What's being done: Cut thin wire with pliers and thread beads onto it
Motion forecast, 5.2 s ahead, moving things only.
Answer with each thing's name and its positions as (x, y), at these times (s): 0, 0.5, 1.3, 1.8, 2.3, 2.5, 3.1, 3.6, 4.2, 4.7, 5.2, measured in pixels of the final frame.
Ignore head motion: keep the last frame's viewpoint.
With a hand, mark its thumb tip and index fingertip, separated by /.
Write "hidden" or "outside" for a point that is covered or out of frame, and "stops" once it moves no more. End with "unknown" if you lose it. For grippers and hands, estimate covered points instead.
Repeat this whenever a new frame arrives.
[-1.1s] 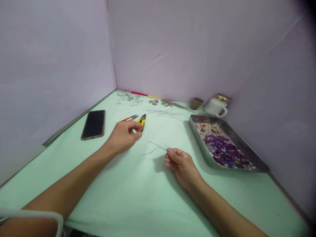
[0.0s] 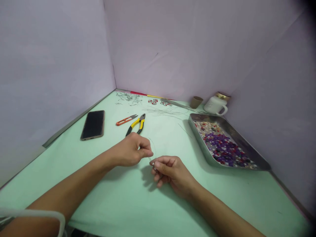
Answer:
thin wire strands with beads: (152, 163) (151, 162) (148, 170) (153, 161) (159, 154) (160, 153) (158, 153) (157, 153) (157, 152) (157, 152) (158, 155)
left hand: (151, 153)/(147, 157) (151, 152)/(146, 157) (146, 148)/(140, 153) (147, 138)/(155, 137) (152, 153)/(151, 160) (153, 153)/(150, 160) (157, 154)/(158, 153) (156, 152)/(156, 155) (156, 151)/(156, 156) (156, 147)/(153, 151) (157, 151)/(156, 154)
right hand: (154, 163)/(150, 165) (152, 163)/(151, 168) (152, 178)/(151, 185) (154, 165)/(155, 171) (157, 154)/(159, 161) (160, 152)/(160, 159) (158, 154)/(160, 160) (157, 154)/(157, 157) (157, 156)/(157, 156) (161, 152)/(157, 157) (160, 156)/(159, 160)

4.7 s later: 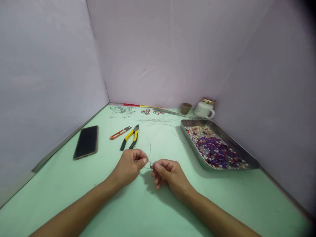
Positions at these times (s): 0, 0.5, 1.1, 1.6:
left hand: (149, 159)/(147, 163) (151, 163)/(150, 166) (151, 165)/(151, 170) (154, 164)/(151, 168)

